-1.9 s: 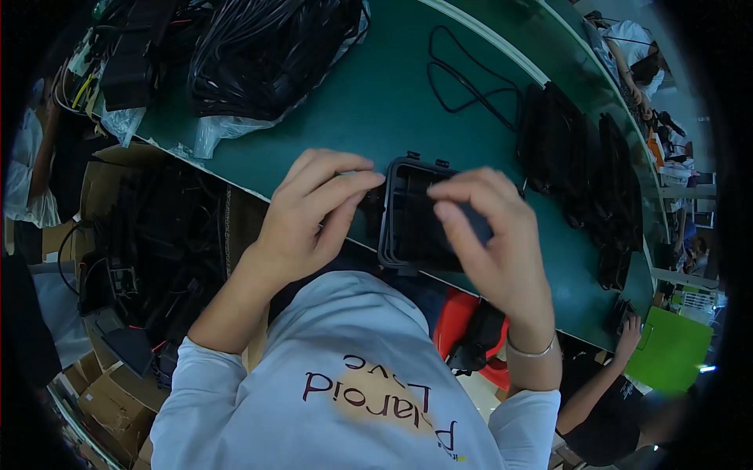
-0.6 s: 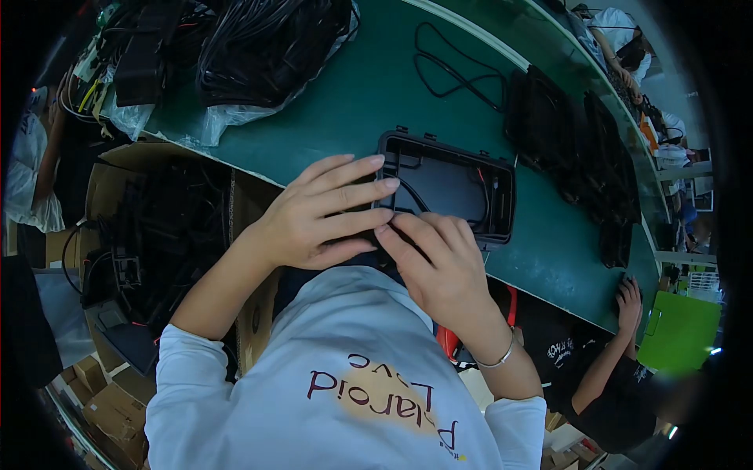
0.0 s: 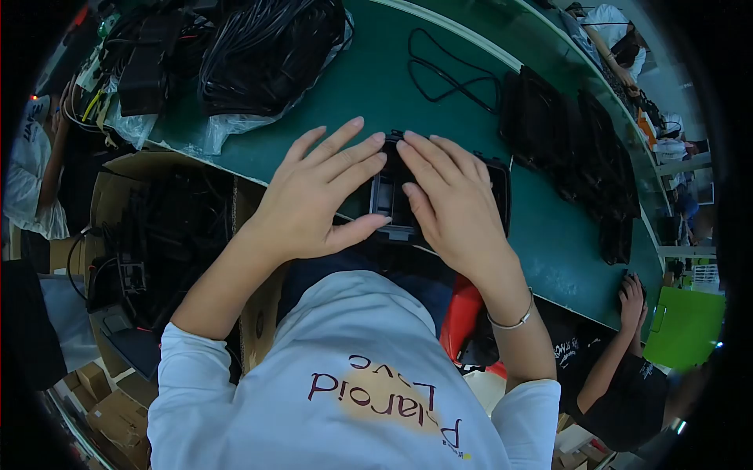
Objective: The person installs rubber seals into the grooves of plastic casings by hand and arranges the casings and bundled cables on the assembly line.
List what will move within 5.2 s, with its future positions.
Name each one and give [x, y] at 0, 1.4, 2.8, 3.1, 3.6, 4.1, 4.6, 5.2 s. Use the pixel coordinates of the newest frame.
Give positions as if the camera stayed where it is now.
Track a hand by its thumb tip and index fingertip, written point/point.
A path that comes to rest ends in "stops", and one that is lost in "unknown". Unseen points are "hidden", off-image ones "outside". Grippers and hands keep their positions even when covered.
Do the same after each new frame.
black plastic casing with cable: [438, 192] [432, 190] [411, 200] [412, 199] [413, 198] [423, 200] [428, 205] [430, 204]
left hand: [374, 220]/[381, 156] [422, 219]/[435, 175] [346, 204]/[366, 170] [343, 197]/[362, 165] [333, 190]/[355, 160] [361, 227]/[368, 193] [360, 223]/[374, 184] [366, 218]/[382, 175]
right hand: [416, 189]/[407, 147] [471, 195]/[473, 151] [385, 123]/[376, 108] [377, 136]/[371, 128] [404, 143]/[382, 118] [420, 133]/[408, 106] [383, 127]/[390, 136] [392, 126]/[392, 133]

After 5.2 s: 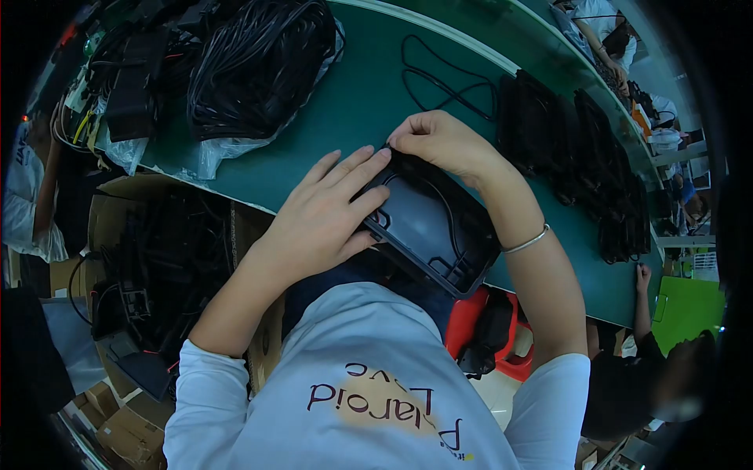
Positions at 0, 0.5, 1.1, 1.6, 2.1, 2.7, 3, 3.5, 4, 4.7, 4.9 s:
black plastic casing with cable: [431, 221] [436, 221] [438, 220] [433, 224] [442, 225] [432, 219] [432, 221] [393, 119] [506, 23] [511, 14] [511, 14]
black plastic casing with cable: [529, 123] [529, 123] [529, 123] [529, 123] [529, 123] [529, 123] [529, 123] [529, 123] [529, 123] [528, 120] [530, 146]
left hand: [368, 238]/[382, 195] [380, 255]/[388, 213] [385, 258]/[396, 207] [382, 255]/[391, 200] [415, 234]/[419, 172] [430, 260]/[444, 192] [424, 270]/[451, 199] [410, 160]/[422, 102] [528, 40]/[512, 19] [524, 178]/[536, 165] [523, 191]/[537, 181]
right hand: [389, 142]/[389, 148] [404, 171]/[409, 156] [391, 155]/[393, 156] [386, 161]/[390, 160] [430, 171]/[436, 174] [476, 192]/[470, 191] [502, 215]/[491, 188] [542, 255]/[543, 242] [526, 258]/[532, 245] [529, 252]/[533, 242] [538, 252]/[539, 242]

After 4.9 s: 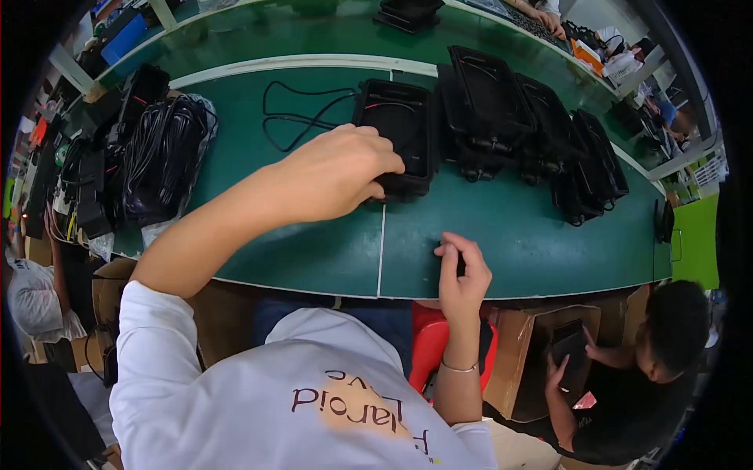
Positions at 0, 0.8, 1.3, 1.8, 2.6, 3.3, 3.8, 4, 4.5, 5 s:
black plastic casing with cable: [395, 136] [327, 220] [286, 231] [304, 217] [286, 218] [289, 238] [289, 238] [289, 238] [289, 238] [307, 234]
black rubber seal loop: [308, 121] [308, 121] [309, 122] [468, 85] [390, 254] [317, 270] [338, 328] [307, 342] [290, 264] [309, 233]
left hand: [375, 191]/[387, 173] [292, 295]/[312, 265] [312, 278]/[323, 246] [295, 284]/[323, 279] [271, 287]/[270, 265] [269, 271]/[290, 250] [268, 327]/[275, 319] [238, 299]/[243, 286] [199, 196]/[202, 189] [259, 177]/[256, 177]
right hand: [449, 246]/[445, 236] [376, 239]/[365, 203] [306, 138]/[300, 136] outside [387, 209]/[394, 196] [298, 249]/[306, 237] [398, 329]/[395, 315] [402, 355]/[399, 339] [380, 238]/[383, 233] [380, 208]/[386, 210]

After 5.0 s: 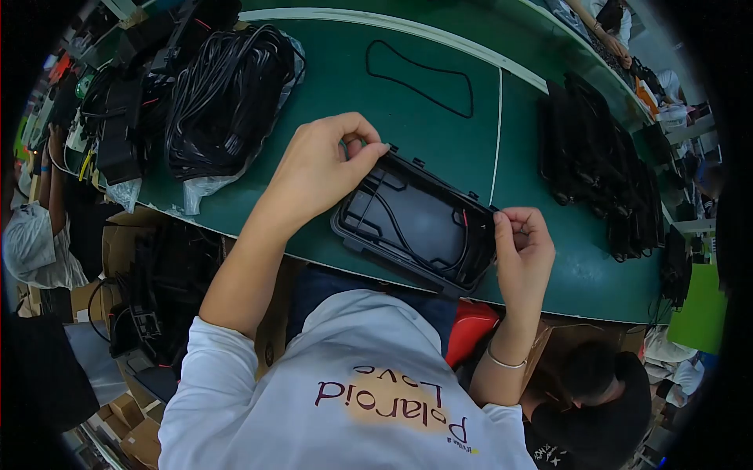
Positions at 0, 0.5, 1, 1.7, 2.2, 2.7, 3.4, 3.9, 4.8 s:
black rubber seal loop: [415, 221] [416, 218] [403, 215] stops
left hand: [377, 148]/[371, 147] [378, 157]/[366, 154] [358, 178]/[360, 155] [351, 204]/[361, 172] [347, 218]/[360, 187] [314, 202]/[352, 185] [331, 198]/[354, 193] [336, 199]/[351, 190] [330, 208]/[345, 201]
right hand: [496, 214]/[499, 217] [505, 210]/[510, 206] [402, 164]/[408, 155] [391, 159]/[388, 147] [400, 172]/[384, 152] [403, 178]/[374, 154] [370, 246]/[374, 236] [361, 238]/[368, 228] [356, 248]/[356, 228]

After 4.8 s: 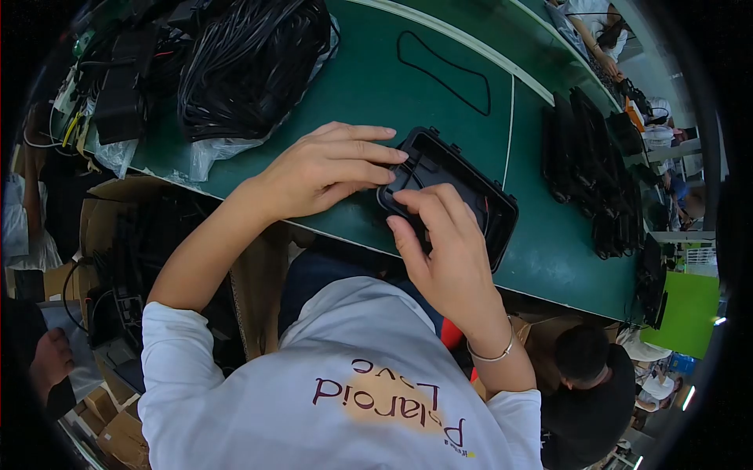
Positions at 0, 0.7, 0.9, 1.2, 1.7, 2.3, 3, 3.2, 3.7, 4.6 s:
black rubber seal loop: [447, 197] [448, 198] [453, 197] [455, 198] [457, 202] [457, 207] [460, 207] [457, 204] stops
left hand: [367, 182]/[386, 176] [368, 214]/[382, 204] [375, 225]/[395, 212] [372, 224]/[402, 217] [369, 224]/[416, 225] [404, 248]/[439, 235] [424, 255]/[467, 250] [440, 269]/[469, 255] [438, 260]/[472, 261] [444, 272]/[486, 265]
right hand: [399, 223]/[402, 203] [426, 231]/[426, 218] [438, 243]/[432, 224] [438, 254]/[429, 228] [465, 255]/[463, 242] [484, 267]/[480, 253] [491, 282]/[485, 264] [492, 283]/[481, 262] [493, 281]/[481, 266] [497, 283]/[493, 262]

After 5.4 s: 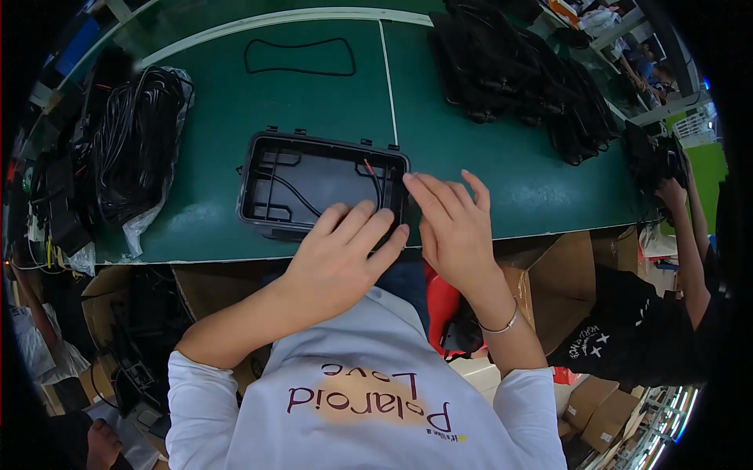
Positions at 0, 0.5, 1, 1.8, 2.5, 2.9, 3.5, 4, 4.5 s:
black plastic casing with cable: [325, 190] [324, 188] [322, 187] [319, 189] [315, 188] [314, 188] [300, 189] [293, 185] [289, 189]
black rubber seal loop: [325, 188] [324, 186] [322, 184] [319, 186] [315, 185] [314, 185] [300, 186] [292, 183] [288, 186]
left hand: [375, 259]/[401, 230] [379, 257]/[398, 230] [376, 236]/[388, 184] [344, 219]/[352, 155] [333, 215]/[336, 146] [317, 210]/[306, 135] [282, 198]/[251, 131] [279, 201]/[256, 136] [264, 192]/[248, 137]
right hand: [425, 215]/[410, 179] [427, 198]/[408, 162] [424, 188]/[401, 149] [414, 180]/[374, 148] [386, 179]/[350, 141] [365, 181]/[342, 139] [326, 168]/[294, 131] [304, 166]/[275, 133] [313, 162]/[281, 134]

